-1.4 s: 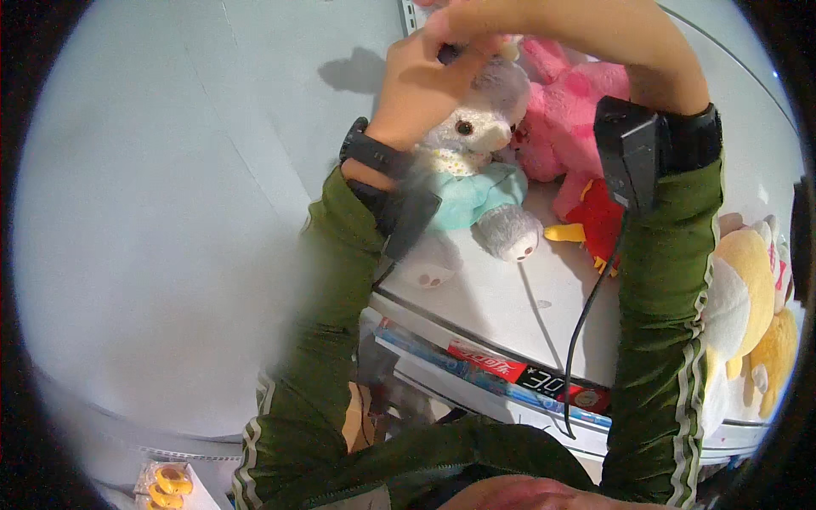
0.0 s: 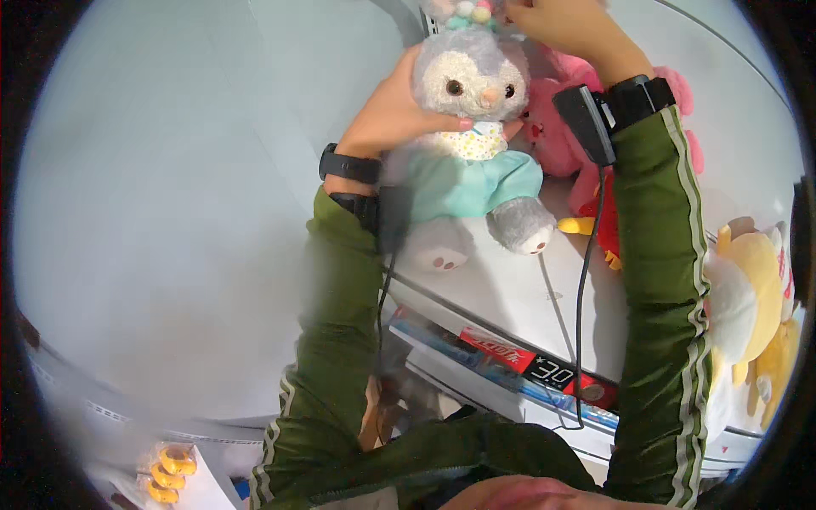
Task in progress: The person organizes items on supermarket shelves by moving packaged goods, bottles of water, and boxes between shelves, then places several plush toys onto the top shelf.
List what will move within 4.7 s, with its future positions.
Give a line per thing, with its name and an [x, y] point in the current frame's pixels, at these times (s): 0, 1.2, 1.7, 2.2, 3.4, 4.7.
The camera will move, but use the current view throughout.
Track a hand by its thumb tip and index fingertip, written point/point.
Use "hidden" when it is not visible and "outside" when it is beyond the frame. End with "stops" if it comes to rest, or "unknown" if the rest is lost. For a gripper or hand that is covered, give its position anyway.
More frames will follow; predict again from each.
gray rabbit plush in mint dress: [469, 138] [445, 112] [445, 123] [452, 128] [446, 126] [446, 122]
pink cat plush: [580, 127] [580, 127] [602, 162] [615, 159] [554, 174] [549, 165]
left hand: [468, 114]/[444, 46] [484, 119]/[479, 98] [472, 117]/[467, 106] [472, 122]/[468, 114] [467, 123]/[469, 106] [480, 152]/[471, 131]
right hand: [506, 18]/outside [556, 84]/[549, 55] [612, 155]/[588, 90] [623, 154]/[616, 94] [563, 163]/[582, 161] [664, 212]/[665, 150]

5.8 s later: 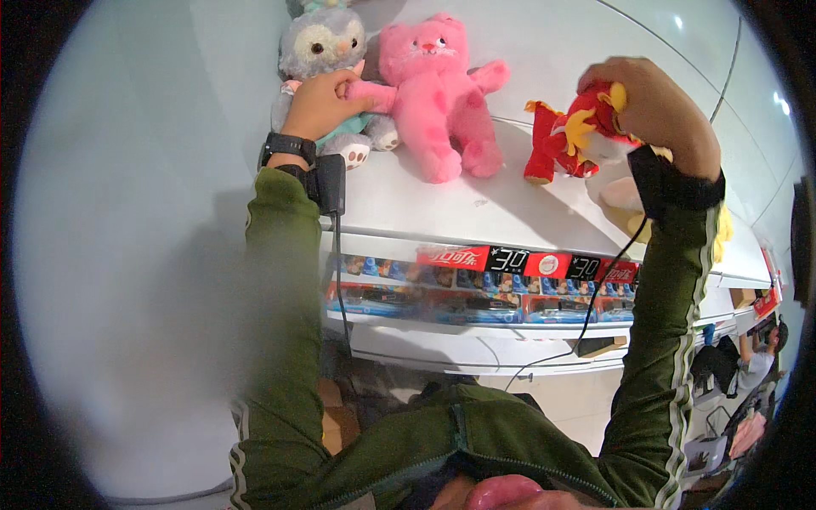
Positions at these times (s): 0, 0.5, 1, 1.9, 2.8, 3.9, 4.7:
red dragon-costume doll: [584, 133] [550, 105] [548, 99] [512, 84] [528, 99] [507, 93] [494, 93]
left hand: [372, 102]/[355, 87] [372, 106]/[356, 92] [367, 105]/[352, 94] [368, 104]/[352, 94] [366, 106]/[350, 93] [364, 100]/[348, 90] [360, 85]/[350, 89]
right hand: [613, 105]/[588, 85] [543, 40]/[543, 16] [550, 111]/[544, 41] [493, 85]/[491, 38] [519, 94]/[509, 37] [504, 116]/[524, 109] [502, 105]/[526, 95]

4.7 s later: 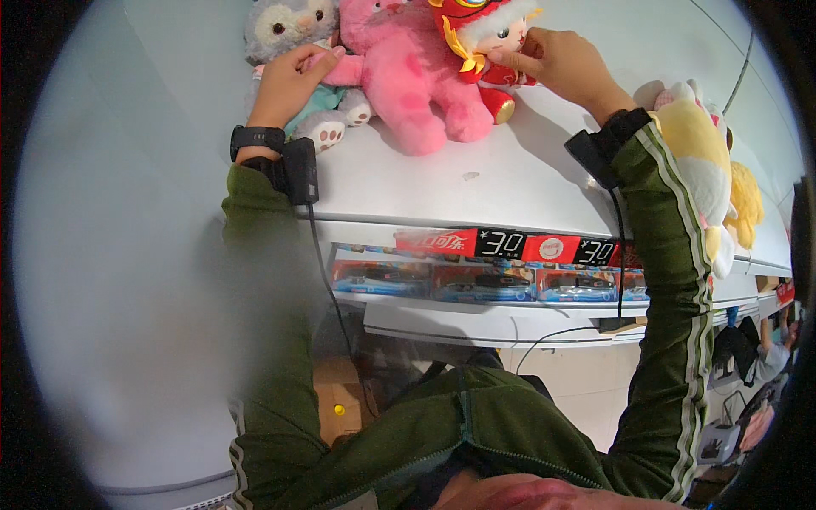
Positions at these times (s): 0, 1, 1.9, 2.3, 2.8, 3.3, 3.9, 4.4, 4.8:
red dragon-costume doll: [487, 46] [510, 43] stops
pale yellow dog plush with white hat: [695, 163] [695, 163] [648, 98] [605, 75] stops
white bear plush in pink gingham: [689, 105] [689, 105] [689, 105] [689, 105] [689, 105] [698, 128] [720, 66] outside [329, 87]
left hand: [336, 55]/[329, 60] [332, 44]/[320, 59] [332, 46]/[324, 58] [330, 50]/[324, 61] [326, 47]/[318, 57] [331, 46]/[325, 55] [338, 47]/[330, 60] [338, 45]/[333, 53] [307, 38]/[298, 26]
right hand: [498, 58]/[528, 46] [740, 90]/[739, 72] [671, 66]/[660, 37] [624, 28]/[618, 1] [693, 77]/[707, 68] [668, 116]/[696, 102] [699, 66]/[734, 55] unknown

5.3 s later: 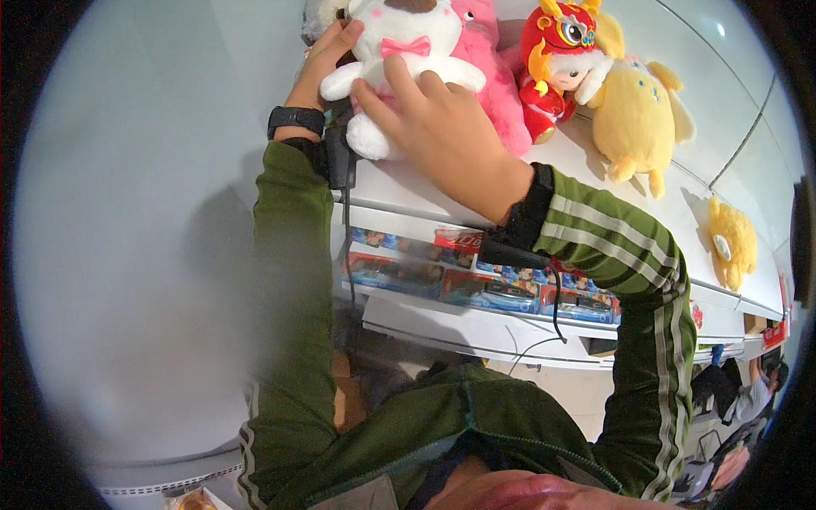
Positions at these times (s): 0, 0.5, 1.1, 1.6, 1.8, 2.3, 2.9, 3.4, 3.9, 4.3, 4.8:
fluffy yellow bear plush: [732, 242] [732, 242] [732, 234] [677, 107] [667, 73] [539, 90] [564, 71] [521, 69] [569, 64] [594, 154] [565, 181]
left hand: [347, 18]/[368, 16] [327, 13]/[368, 15] [342, 7]/[374, 10] [338, 11]/[368, 18] [341, 13]/[368, 19] [359, 28]/[364, 12] [329, 18]/[382, 10] [361, 32]/[362, 11] [375, 43]/[365, 10] [372, 49]/[361, 11] [362, 33]/[361, 13]
right hand: [400, 127]/[373, 81] [618, 163]/[620, 116] [726, 247]/[744, 214] [738, 141]/[738, 89] [737, 92]/[728, 50] [583, 70]/[576, 30] [605, 144]/[581, 147] [572, 123]/[557, 105] [635, 79]/[627, 47] [634, 75]/[627, 74] [648, 129]/[649, 126]

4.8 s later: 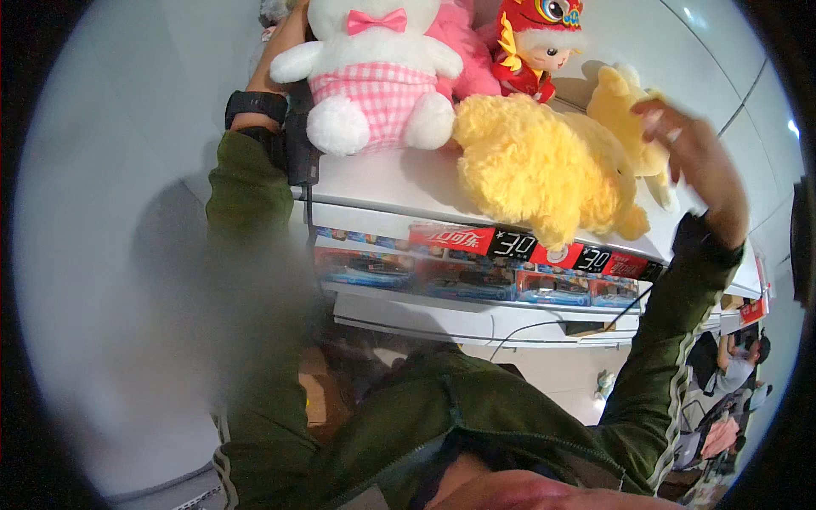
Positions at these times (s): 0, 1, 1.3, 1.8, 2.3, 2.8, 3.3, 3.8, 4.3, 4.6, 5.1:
pale yellow dog plush with white hat: [627, 117] [627, 117] [627, 117] [627, 125] [619, 129] [607, 91] stops
fluffy yellow bear plush: [548, 168] [498, 61] [512, 77] [512, 77] [512, 77] [512, 77] [512, 77] [512, 77] [498, 79] [504, 78] [581, 84]
left hand: [327, 10]/outside outside outside outside outside outside outside/[292, 3] [255, 4]/[268, 22] [482, 138]/[469, 72] [484, 153]/[472, 83] [486, 157]/[485, 98]
right hand: [640, 119]/[637, 114] [542, 52]/[507, 7] [596, 53]/outside [626, 138]/[634, 89] [648, 110]/[642, 115] [614, 94]/[640, 59] [669, 70]/[669, 74] [672, 76]/[677, 76] [539, 109]/[539, 83] [543, 116]/[536, 92] [611, 115]/[605, 103]

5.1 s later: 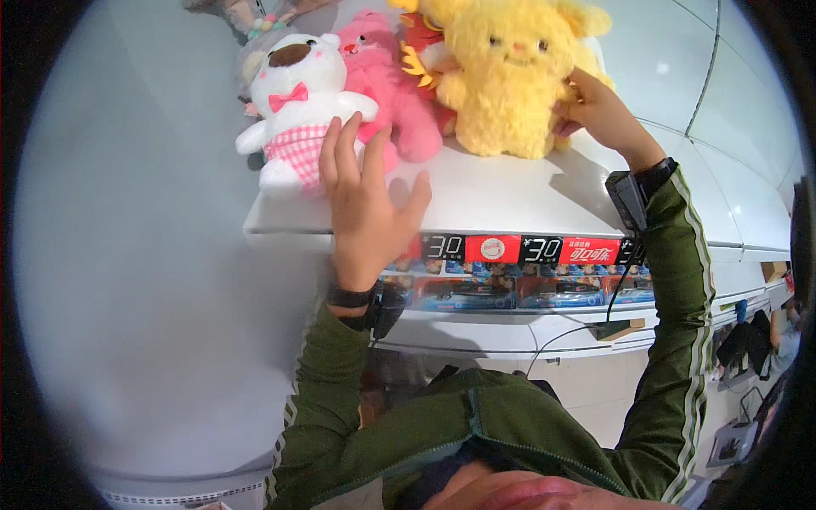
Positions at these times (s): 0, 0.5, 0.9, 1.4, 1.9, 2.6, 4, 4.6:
white bear plush in pink gingham: [298, 117] [298, 117] [299, 121] [313, 119] [316, 129] [316, 129] hidden hidden
fluffy yellow bear plush: [510, 74] [497, 95] [489, 96] [495, 100] [495, 100] [495, 100] hidden hidden
left hand: [413, 174]/[389, 125] [400, 176]/[389, 148] [351, 176]/[312, 155] [355, 175]/[292, 123] [358, 179]/[280, 146] [483, 301]/[476, 301] [475, 301]/[484, 287] [476, 349]/[478, 331]
right hand: [551, 94]/[548, 84] [544, 114]/[541, 118] [544, 102]/[545, 97] [550, 89]/[555, 97] [569, 58]/[571, 93] [665, 382]/[662, 354] [563, 304]/[551, 290] [556, 350]/[552, 346]

